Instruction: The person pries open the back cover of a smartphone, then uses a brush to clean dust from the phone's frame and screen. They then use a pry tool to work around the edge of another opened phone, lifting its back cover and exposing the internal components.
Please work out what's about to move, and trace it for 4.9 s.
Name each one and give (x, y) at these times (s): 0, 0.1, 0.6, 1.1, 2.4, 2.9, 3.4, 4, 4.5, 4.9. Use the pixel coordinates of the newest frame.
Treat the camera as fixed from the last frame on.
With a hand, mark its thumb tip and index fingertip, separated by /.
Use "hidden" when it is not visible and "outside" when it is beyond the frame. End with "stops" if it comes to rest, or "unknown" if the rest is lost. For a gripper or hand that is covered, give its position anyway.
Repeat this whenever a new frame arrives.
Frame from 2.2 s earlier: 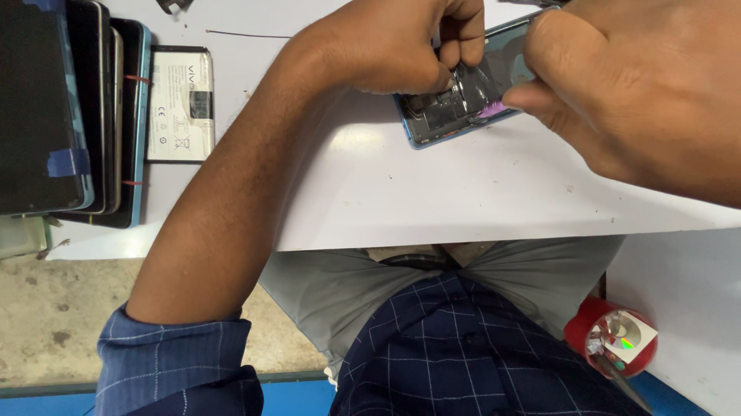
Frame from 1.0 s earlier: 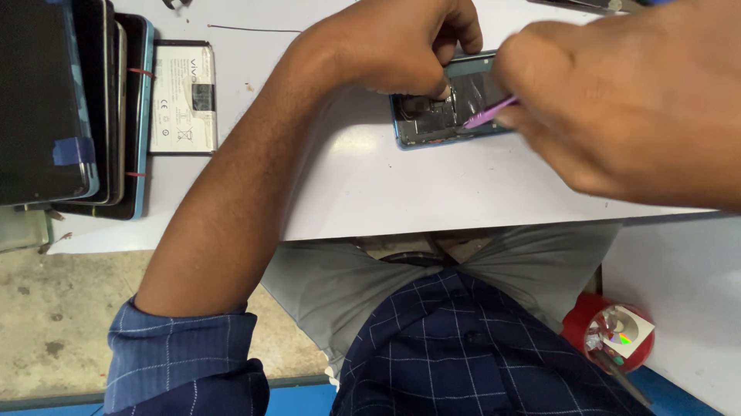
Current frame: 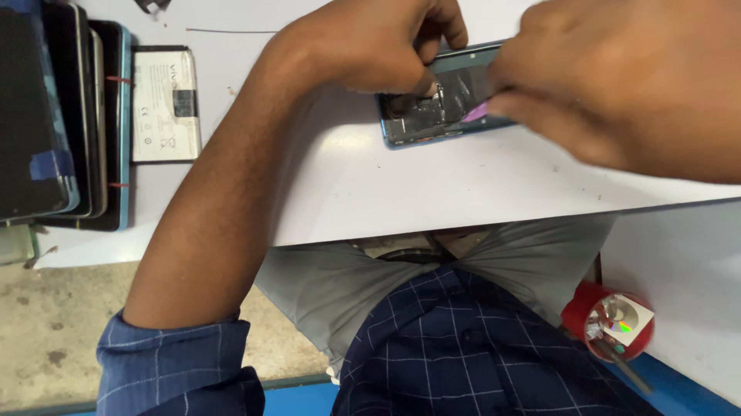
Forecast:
opened blue-framed smartphone: (461, 95) (463, 91) (452, 89) (453, 93) (451, 89) (449, 88) (449, 87) (440, 80) (435, 84) (423, 54)
purple precision screwdriver: (482, 110) (550, 64) (627, 81) (584, 67) (538, 77) (556, 64) (579, 49) (577, 43) (565, 30) outside
left hand: (415, 91)/(445, 54) (408, 89)/(442, 51) (464, 102)/(483, 17) (471, 140)/(486, 43) (484, 129)/(512, 52) (547, 83)/(559, 71) (548, 95)/(540, 58) (540, 84)/(515, 66) (523, 73)/(521, 52) (470, 28)/outside
right hand: (509, 114)/(522, 88) (556, 81)/(564, 66) (646, 91)/(649, 75) (603, 69)/(604, 58) (546, 85)/(577, 64) (568, 81)/(583, 51) (574, 55)/(578, 35) (576, 48)/(584, 25) (567, 33)/(593, 5) outside

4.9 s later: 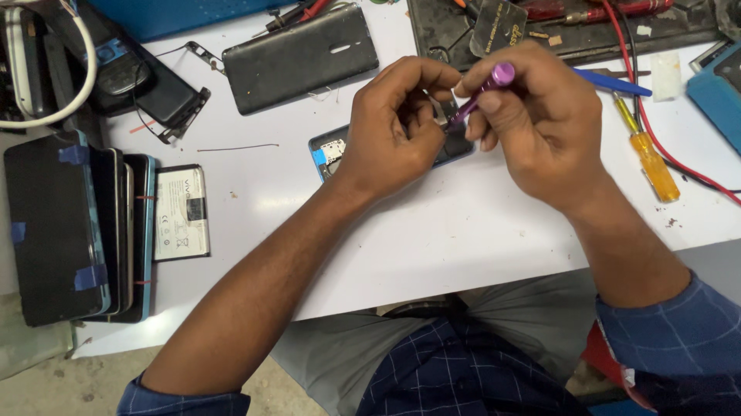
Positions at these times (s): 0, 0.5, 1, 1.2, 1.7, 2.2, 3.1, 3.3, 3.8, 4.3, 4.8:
opened blue-framed smartphone: (391, 141) (391, 138) (392, 128) (379, 106) (338, 89) (335, 88) (398, 142) (406, 135) (394, 131) stops
purple precision screwdriver: (477, 99) (481, 82) (563, 47) (549, 54) (538, 68) (511, 39) (540, 98) (540, 99) (529, 96) (500, 87) (496, 90)
left hand: (428, 117)/(452, 83) (418, 175)/(393, 110) (420, 138)/(382, 129) (409, 103)/(373, 113) (365, 56)/(340, 65) (360, 83)/(352, 53) (400, 134)/(399, 122) (415, 137)/(407, 132) (432, 175)/(427, 129) (427, 167)/(426, 85) (430, 170)/(427, 88)
right hand: (489, 97)/(476, 88) (506, 64)/(499, 62) (624, 6)/(604, 19) (603, 11)/(580, 30) (577, 12)/(557, 38) (513, 41)/(493, 62) (565, 17)/(540, 43) (565, 21)/(538, 39) (546, 36)/(537, 56) (511, 71)/(521, 70) (505, 79)/(515, 70)

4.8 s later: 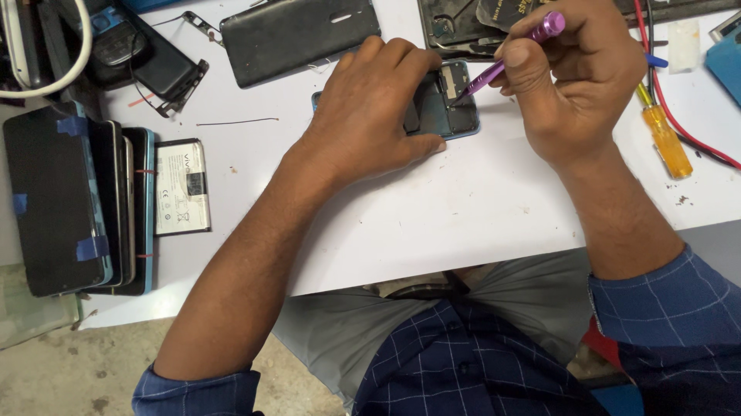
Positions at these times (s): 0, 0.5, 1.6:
purple precision screwdriver: (505, 64) (501, 55) (490, 44)
left hand: (435, 150)/(434, 64) (442, 143)/(447, 69) (465, 94)/(464, 78)
right hand: (515, 51)/(526, 43) (497, 51)/(522, 44) (468, 58)/(478, 34)

